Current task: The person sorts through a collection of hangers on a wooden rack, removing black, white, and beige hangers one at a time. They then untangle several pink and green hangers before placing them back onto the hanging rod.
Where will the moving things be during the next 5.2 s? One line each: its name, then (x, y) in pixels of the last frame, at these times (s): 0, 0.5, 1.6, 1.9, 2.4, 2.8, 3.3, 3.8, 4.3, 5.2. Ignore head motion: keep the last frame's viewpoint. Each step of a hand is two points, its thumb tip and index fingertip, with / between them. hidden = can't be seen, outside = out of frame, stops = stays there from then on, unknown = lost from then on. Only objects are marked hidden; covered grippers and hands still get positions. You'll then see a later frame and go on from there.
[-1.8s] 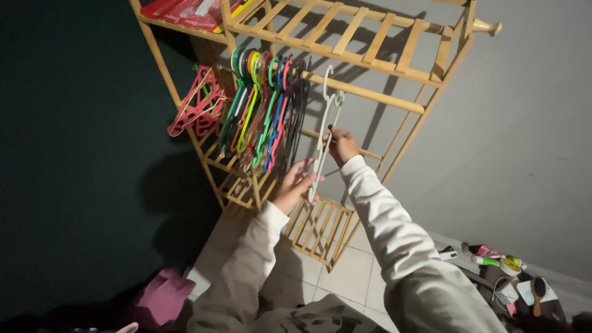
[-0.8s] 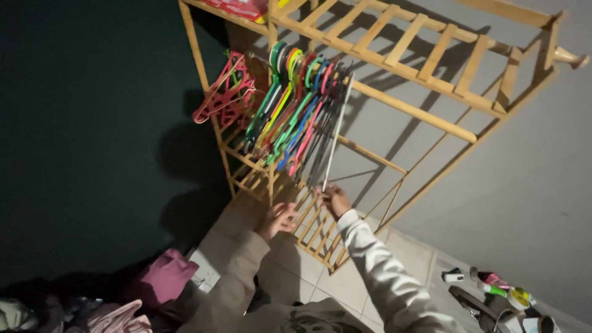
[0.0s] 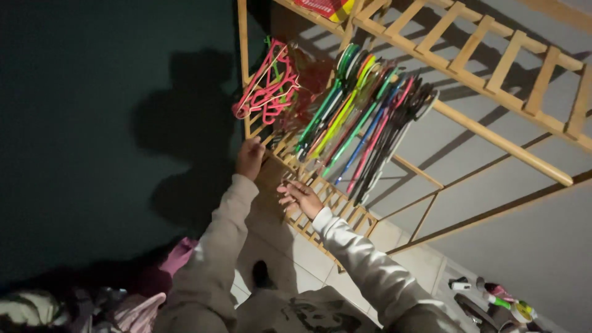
beige wire hanger: (265, 85) (276, 88) (247, 96) (241, 113) (225, 155) (239, 188) (334, 200) (423, 193) (426, 161) (406, 160)
left hand: (263, 143)/(260, 136) (264, 137)/(249, 109) (209, 142)/(217, 134) (193, 156)/(202, 150) (174, 203)/(179, 190) (197, 230)/(205, 209) (258, 230)/(266, 213) (344, 210)/(351, 197) (365, 181)/(370, 169) (329, 198)/(334, 190)
right hand: (291, 185)/(285, 181) (285, 163)/(282, 156) (281, 153)/(274, 152) (276, 133)/(270, 132) (267, 144)/(266, 130) (283, 159)/(281, 142) (355, 163)/(352, 147) (409, 164)/(401, 159) (393, 152)/(396, 140) (366, 185)/(359, 180)

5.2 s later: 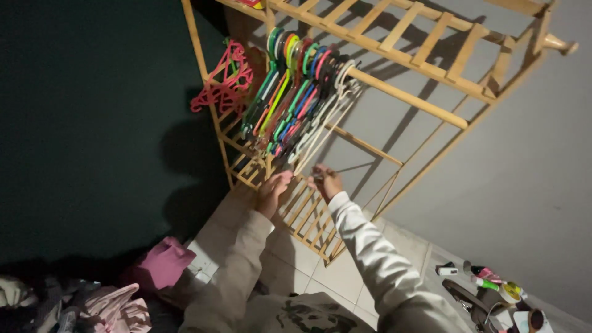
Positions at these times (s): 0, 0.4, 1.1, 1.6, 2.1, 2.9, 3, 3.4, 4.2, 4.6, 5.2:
pink plastic hanger: (222, 81) (222, 81) (222, 81) (225, 90) (223, 93) (197, 122) (194, 128) (200, 141) (283, 148) (336, 146) (338, 129)
left hand: (280, 178)/(287, 172) (234, 179)/(238, 177) (220, 128)/(197, 112) (216, 131)/(199, 111) (210, 141)/(200, 127) (178, 192)/(188, 179) (181, 199)/(194, 187) (188, 212)/(200, 198) (220, 194)/(235, 182) (281, 188)/(288, 185) (322, 163)/(320, 149)
right hand: (322, 168)/(316, 165) (271, 184)/(266, 180) (242, 161)/(239, 156) (241, 156)/(236, 153) (238, 154)/(233, 152) (221, 129)/(218, 119) (220, 133)/(218, 123) (229, 146)/(225, 136) (342, 137)/(335, 130) (376, 145)/(371, 136) (352, 133)/(348, 125)

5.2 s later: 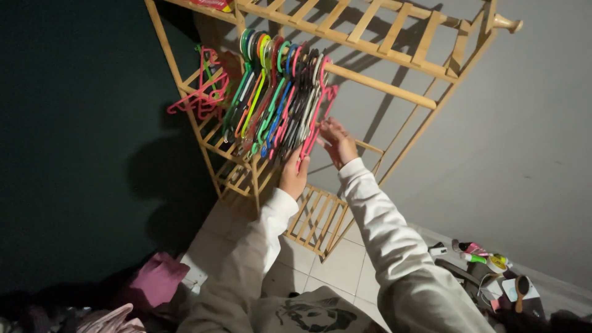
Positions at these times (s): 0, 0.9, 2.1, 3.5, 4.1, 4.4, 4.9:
pink plastic hanger: (317, 122) (305, 111) stops
pink plastic hanger: (199, 94) (199, 94) (207, 112) (194, 117) (205, 119) (238, 128) (299, 132)
left hand: (308, 158)/(304, 144) (245, 184)/(250, 180) (206, 140)/(186, 115) (180, 177)/(193, 175) (171, 180)/(185, 179) (164, 185)/(195, 177) (200, 173)/(249, 166)
right hand: (333, 126)/(329, 118) (275, 195)/(268, 191) (236, 168)/(233, 163) (215, 118)/(213, 110) (241, 113)/(227, 108) (287, 118)/(278, 107) (347, 127)/(348, 114)

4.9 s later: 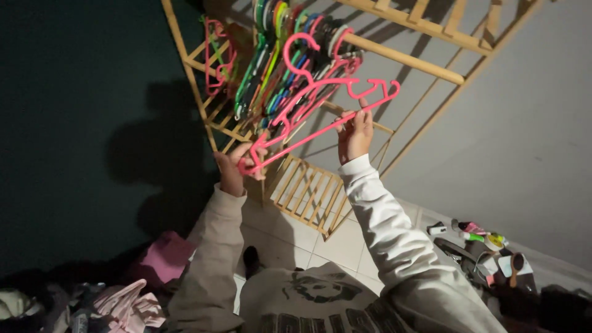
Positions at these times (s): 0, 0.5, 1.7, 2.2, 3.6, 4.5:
pink plastic hanger: (316, 115) (339, 106) (344, 92) stops
pink plastic hanger: (217, 57) (217, 57) (217, 57) (217, 57) (212, 67) (178, 101)
left hand: (212, 156)/(260, 149) (282, 144)/(299, 139) (263, 164)/(271, 162) (233, 149)/(242, 148) (222, 120)/(218, 118) (176, 171)/(187, 171)
right hand: (361, 112)/(362, 98) (371, 103)/(367, 96) (305, 163)/(298, 161) (272, 170)/(268, 161) (246, 146)/(245, 142) (210, 134)/(202, 128)

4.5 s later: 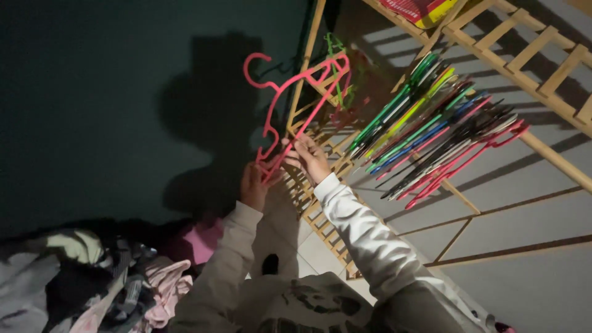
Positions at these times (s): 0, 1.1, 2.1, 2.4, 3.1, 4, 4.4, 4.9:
pink plastic hanger: (296, 109) (394, 166) (478, 180) (481, 174) stops
small lime green hanger: (339, 74) (339, 74) (339, 74) (339, 74) (339, 74) (339, 74) (344, 89) (323, 103)
small thin pink hanger: hidden hidden (358, 91) (358, 91) (358, 91) (358, 91) (358, 91) (331, 113)
left hand: (256, 166)/(264, 169) (270, 164)/(290, 163) (405, 195)/(412, 183) (393, 210)/(396, 195) (317, 161)/(321, 157) (336, 135)/(341, 121) (336, 145)/(328, 140) (310, 167)/(310, 150)
right hand: (300, 143)/(293, 133) (461, 151)/(465, 142) (456, 164)/(455, 156) (429, 180)/(424, 174) (337, 193)/(331, 185) (337, 174)/(335, 168) (334, 166)/(331, 160) (317, 150)/(319, 141)

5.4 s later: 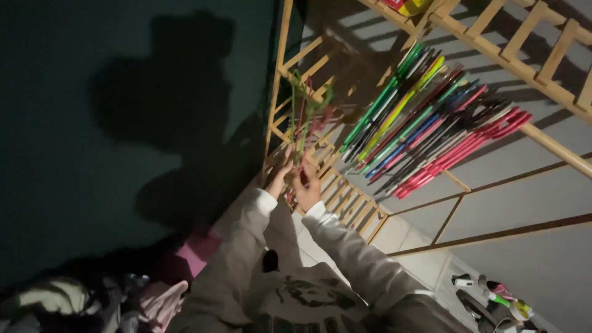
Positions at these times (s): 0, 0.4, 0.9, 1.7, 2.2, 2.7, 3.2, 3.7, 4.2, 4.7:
small lime green hanger: (302, 116) (294, 146) (276, 199) (258, 242) (328, 261) (439, 233) (489, 145) (456, 133) (459, 155) (459, 155)
small thin pink hanger: (309, 120) (299, 164) (294, 227) (317, 228) (368, 236) (470, 218) (503, 155) (478, 142) (480, 161) (480, 161)
left hand: (288, 165)/(287, 149) (290, 187)/(295, 175) (289, 228)/(290, 215) (263, 263)/(267, 246) (301, 264)/(311, 242) (390, 240)/(394, 222) (438, 168)/(440, 154) (407, 159)/(407, 160) (378, 198)/(376, 188) (291, 220)/(294, 211)
right hand: (295, 172)/(301, 157) (297, 209)/(296, 192) (299, 250)/(296, 232) (327, 235)/(319, 239) (371, 243)/(361, 236) (440, 229)/(433, 222) (465, 171)/(459, 163) (429, 166)/(430, 158) (442, 189)/(448, 176) (375, 211)/(372, 203)

